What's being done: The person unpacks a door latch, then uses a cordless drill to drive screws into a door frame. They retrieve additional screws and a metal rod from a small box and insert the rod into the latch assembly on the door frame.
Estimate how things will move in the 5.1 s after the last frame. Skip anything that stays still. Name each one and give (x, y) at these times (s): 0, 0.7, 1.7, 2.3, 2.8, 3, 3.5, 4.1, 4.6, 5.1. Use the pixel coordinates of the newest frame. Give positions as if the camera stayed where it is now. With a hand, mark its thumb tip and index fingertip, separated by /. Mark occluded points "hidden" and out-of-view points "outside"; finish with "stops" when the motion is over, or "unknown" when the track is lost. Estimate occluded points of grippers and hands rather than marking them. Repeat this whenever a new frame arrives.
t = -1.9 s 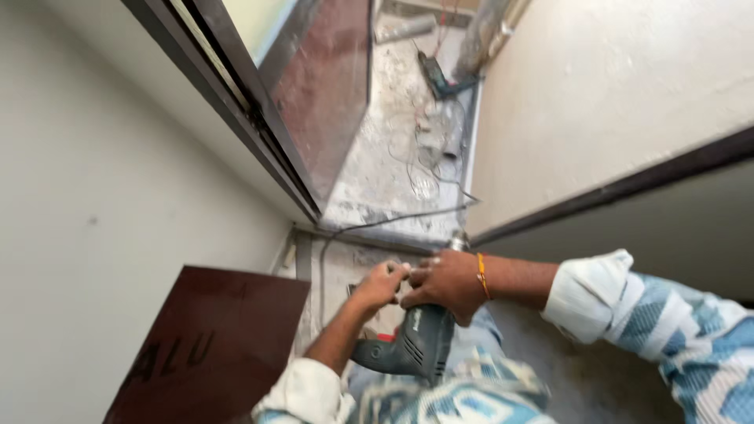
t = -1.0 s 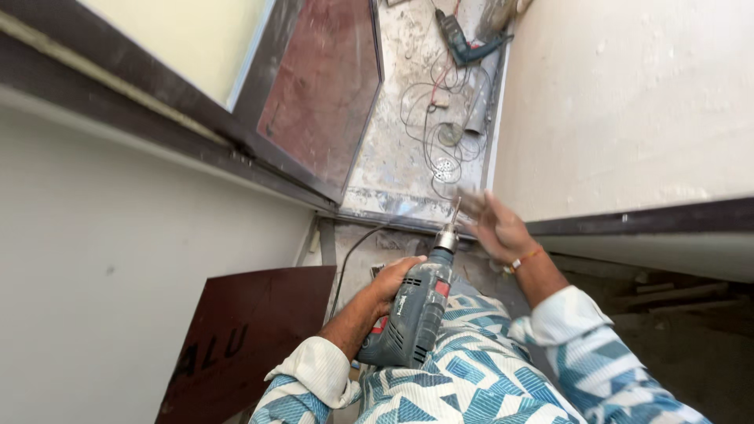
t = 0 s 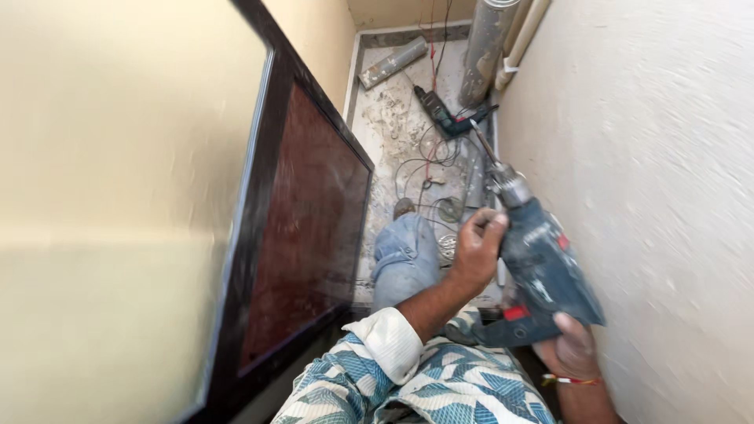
gray-blue power drill: (544, 261) (506, 63) (518, 61) (571, 44) (562, 64) (565, 67) (561, 82) (577, 67) (586, 35) (597, 22)
small brown latch bracket: hidden (364, 104) hidden hidden hidden hidden hidden hidden (550, 80) (554, 70)
small screw: hidden hidden hidden hidden (427, 62) (434, 61) (440, 70) (460, 48) hidden hidden
left hand: (506, 216)/(509, 224) (377, 99)/(367, 103) (506, 91)/(494, 83) (473, 125)/(472, 118) (428, 67)/(422, 63) (428, 66)/(422, 63) (436, 62)/(430, 66) (468, 57)/(460, 52) (572, 75)/(549, 80) (564, 64)/(554, 72)
right hand: (559, 314)/(536, 266) (526, 68)/(483, 59) (565, 61)/(516, 64) (619, 43)/(570, 40) (608, 64)/(568, 57) (608, 68)/(569, 64) (602, 84)/(568, 74) (613, 69)/(573, 65) (628, 40)/(575, 47) (639, 26)/(579, 33)

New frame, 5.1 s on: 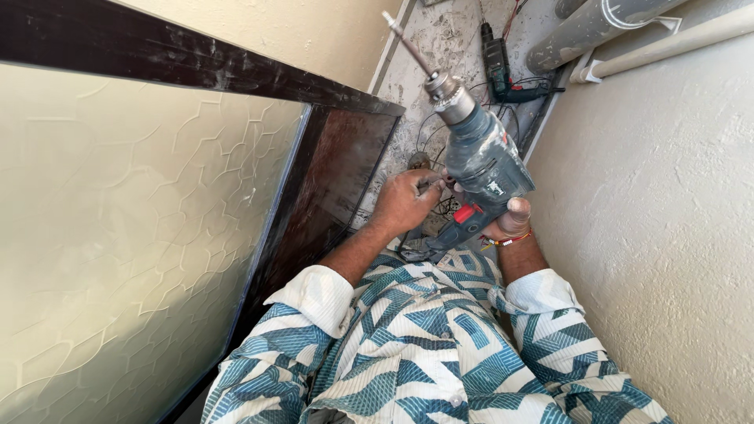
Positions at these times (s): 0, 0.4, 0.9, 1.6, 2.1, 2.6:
gray-blue power drill: (485, 161) (496, 146) (445, 118) (366, 81) (335, 74) (325, 69)
dark-framed door with glass and maroon panels: (280, 224) (280, 224) (280, 224) (280, 224) (280, 224) (225, 238)
small brown latch bracket: (434, 183) (400, 174) hidden hidden hidden hidden
left hand: (441, 186)/(438, 180) (404, 183)/(400, 177) (382, 156)/(372, 148) (316, 124)/(310, 110) (266, 91)/(233, 64) (268, 106)/(245, 76)
right hand: (512, 203)/(470, 158) (512, 194)/(478, 142) (462, 163)/(426, 130) (388, 124)/(349, 89) (356, 114)/(313, 88) (350, 104)/(306, 78)

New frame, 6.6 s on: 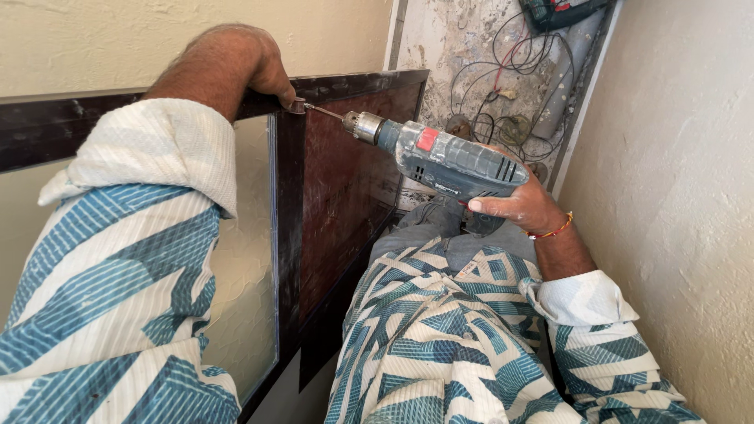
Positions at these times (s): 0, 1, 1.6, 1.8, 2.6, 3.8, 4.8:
gray-blue power drill: (454, 163) (457, 136) (496, 131) (529, 123) (587, 129) (580, 155) (536, 145)
dark-framed door with glass and maroon panels: hidden (311, 214) (321, 217) (335, 211) (391, 215) stops
small brown latch bracket: hidden (316, 85) (330, 82) (347, 76) (410, 90) stops
small screw: hidden hidden hidden hidden (419, 94) (409, 108) (385, 92)
right hand: (473, 208)/(466, 152) (482, 169)/(467, 110) (520, 178)/(517, 114) (548, 172)/(554, 109) (607, 179)/(600, 129) (610, 200)/(603, 135) (557, 187)/(550, 135)

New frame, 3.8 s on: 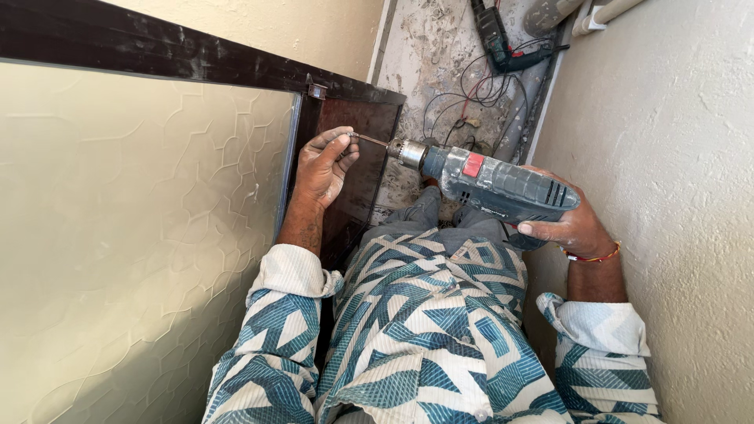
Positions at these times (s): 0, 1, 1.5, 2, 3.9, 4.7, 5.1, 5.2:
gray-blue power drill: (501, 188) (465, 178) (445, 159) (443, 154) (478, 108) (523, 100) (525, 120) (520, 132)
dark-framed door with glass and maroon panels: (290, 212) (290, 212) (290, 212) (282, 230) (298, 247) (306, 240) stops
small screw: (350, 134) (328, 116) (315, 105) (310, 100) hidden hidden hidden hidden
left hand: (346, 137)/(349, 129) (320, 127)/(337, 142) (269, 57)/(234, 38) (259, 66)/(219, 54) (371, 31)/(361, 32) (322, 243)/(320, 234) (335, 265)/(332, 257) (345, 267)/(341, 261)
right hand: (525, 230)/(520, 173) (482, 216)/(477, 170) (463, 195)/(453, 161) (462, 189)/(453, 158) (498, 147)/(489, 95) (544, 131)/(539, 97) (539, 148)/(535, 124) (532, 155)/(530, 133)

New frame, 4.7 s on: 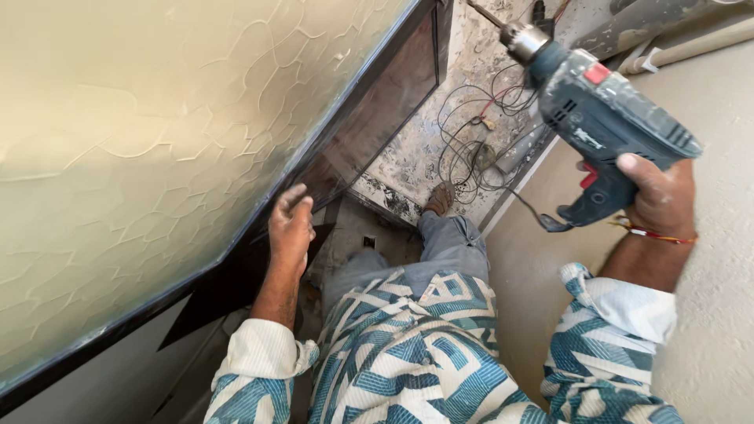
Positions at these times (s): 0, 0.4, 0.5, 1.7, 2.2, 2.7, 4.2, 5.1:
gray-blue power drill: (607, 115) (578, 143) (560, 156) (341, 368) (329, 413) (351, 421) (372, 325) (382, 320)
left hand: (308, 200)/(307, 189) (312, 229)/(312, 219) (322, 235)/(320, 226) (335, 355)/(345, 351) (325, 392)/(343, 382) (370, 398)/(377, 400) (367, 321)/(380, 319) (376, 324)/(378, 313)
right hand: (621, 156)/(619, 120) (585, 176)/(583, 151) (566, 182)/(567, 160) (353, 383)/(327, 358) outside/(309, 406) outside/(351, 398) (371, 253)/(373, 244) (370, 248)/(372, 238)

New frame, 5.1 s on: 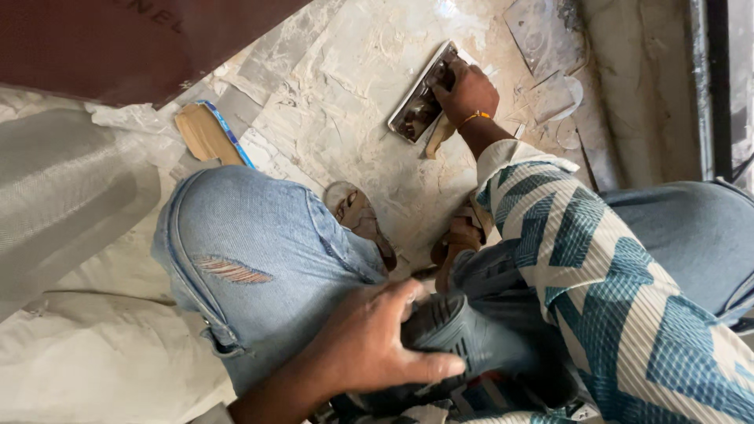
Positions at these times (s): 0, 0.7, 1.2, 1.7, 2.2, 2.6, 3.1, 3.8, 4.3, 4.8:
gray-blue power drill: (465, 342) (462, 334) (469, 333) (463, 333) (465, 332) (467, 330) (461, 327) (444, 323) (438, 341) (423, 325)
left hand: (455, 363)/(423, 294) (461, 333)/(420, 301) (471, 329)/(433, 286) (464, 325)/(427, 288) (469, 327)/(433, 285) (469, 323)/(433, 288) (459, 317)/(422, 291) (460, 340)/(407, 294) (475, 370)/(423, 305) (428, 91)/(402, 81)
right hand: (423, 77)/(443, 51) (416, 71)/(430, 51) (387, 91)/(384, 95) (383, 126)/(392, 95) (379, 107)/(383, 108) (384, 76)/(393, 89) (408, 96)/(426, 75) (401, 97)/(421, 73) (394, 98)/(408, 68) (407, 85)/(416, 63)

